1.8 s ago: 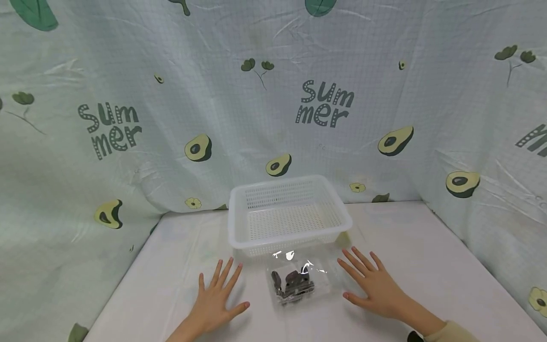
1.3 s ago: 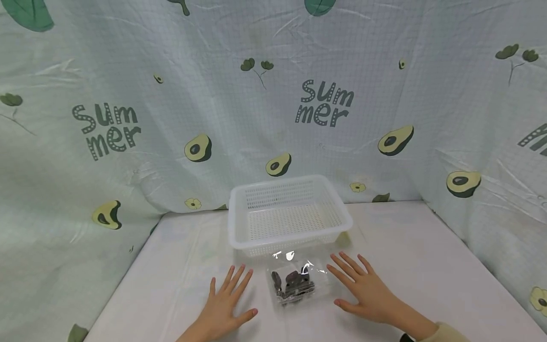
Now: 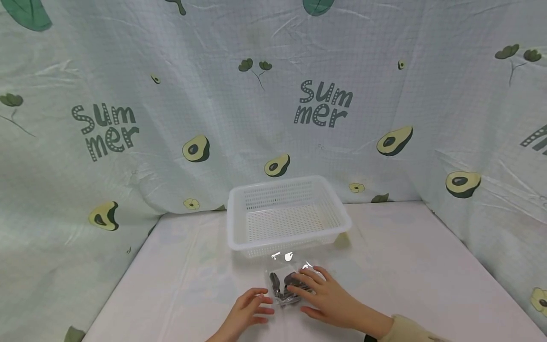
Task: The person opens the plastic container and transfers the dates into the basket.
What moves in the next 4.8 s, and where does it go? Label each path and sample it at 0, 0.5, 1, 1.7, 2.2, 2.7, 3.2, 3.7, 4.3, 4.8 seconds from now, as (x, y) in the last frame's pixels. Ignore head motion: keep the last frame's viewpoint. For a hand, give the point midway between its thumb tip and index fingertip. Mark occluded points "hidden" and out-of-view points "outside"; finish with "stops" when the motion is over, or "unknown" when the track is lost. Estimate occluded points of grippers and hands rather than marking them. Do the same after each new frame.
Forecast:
left hand: (264, 292) (265, 293) (268, 294) (268, 293) (273, 295) (275, 295) (276, 295) (275, 296) (272, 289) (265, 274)
right hand: (291, 298) (282, 301) (274, 299) (273, 300) (277, 301) (279, 300) (276, 293) (299, 291) (326, 276) (328, 262)

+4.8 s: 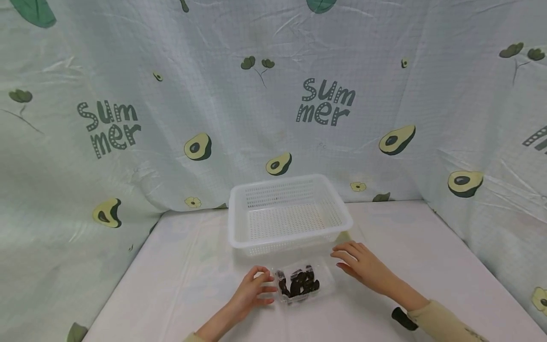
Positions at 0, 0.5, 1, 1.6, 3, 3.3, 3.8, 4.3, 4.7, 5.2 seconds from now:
dark brown date: (310, 273) (310, 273) (310, 273) (310, 273) (310, 273) (310, 273) (311, 273) (315, 271) (327, 272) (348, 263)
left hand: (267, 272) (266, 259) (271, 266) stops
right hand: (330, 260) (328, 243) (331, 241) (326, 267) (310, 272) (309, 271) (309, 271) (312, 268) (324, 271) (346, 262)

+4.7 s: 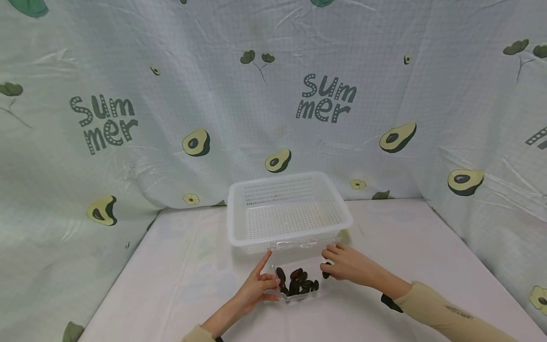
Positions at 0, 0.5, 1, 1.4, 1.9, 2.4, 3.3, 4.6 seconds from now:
dark brown date: (327, 271) (348, 262) (354, 232) (341, 215) (315, 198) (303, 184) (294, 205) (294, 205)
right hand: (324, 269) (346, 261) (353, 232) (338, 216) (313, 198) (301, 185) (298, 180) (320, 209)

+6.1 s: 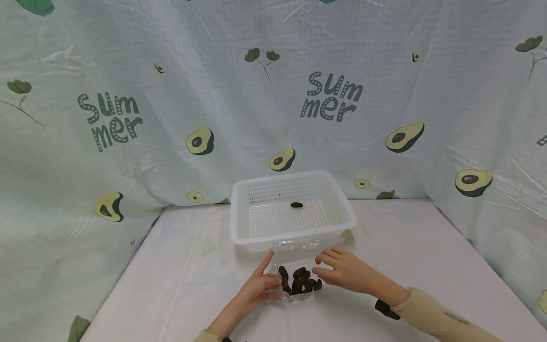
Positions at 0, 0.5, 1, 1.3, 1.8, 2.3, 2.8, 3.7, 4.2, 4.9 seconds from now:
reddish-brown date: (299, 272) (299, 272) (299, 272) (299, 273) (299, 273) (300, 272) (305, 273) (326, 271) (348, 249) (351, 209)
right hand: (313, 273) (300, 270) (295, 271) (297, 271) (296, 269) (297, 267) (301, 269) (324, 268) (349, 249) (351, 211)

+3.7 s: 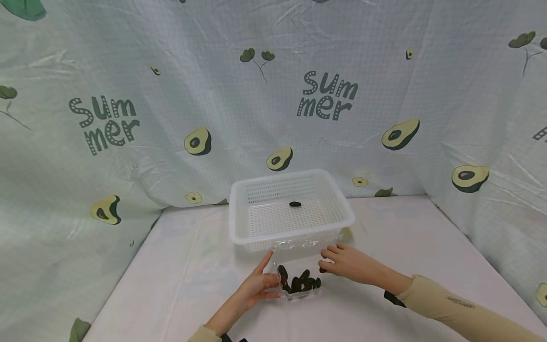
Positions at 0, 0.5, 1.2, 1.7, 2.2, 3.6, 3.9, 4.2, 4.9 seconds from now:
reddish-brown date: (324, 269) (346, 247) (348, 207) (322, 192) (306, 177) (305, 200) stops
right hand: (322, 266) (347, 247) (348, 209) (321, 191) (304, 177) (309, 177) (312, 182) (317, 185) (340, 204)

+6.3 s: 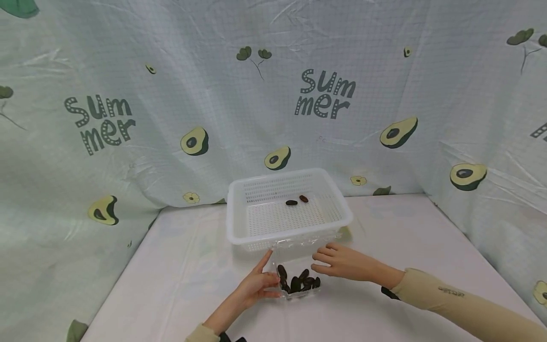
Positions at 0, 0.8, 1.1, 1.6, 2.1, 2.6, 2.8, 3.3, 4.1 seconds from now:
dark brown date: (304, 276) (304, 276) (304, 275) (304, 275) (307, 273) (317, 269) (323, 268) (344, 260) (366, 217)
right hand: (313, 265) (304, 270) (302, 271) (301, 271) (307, 266) (317, 261) (325, 261) (347, 253) (368, 214)

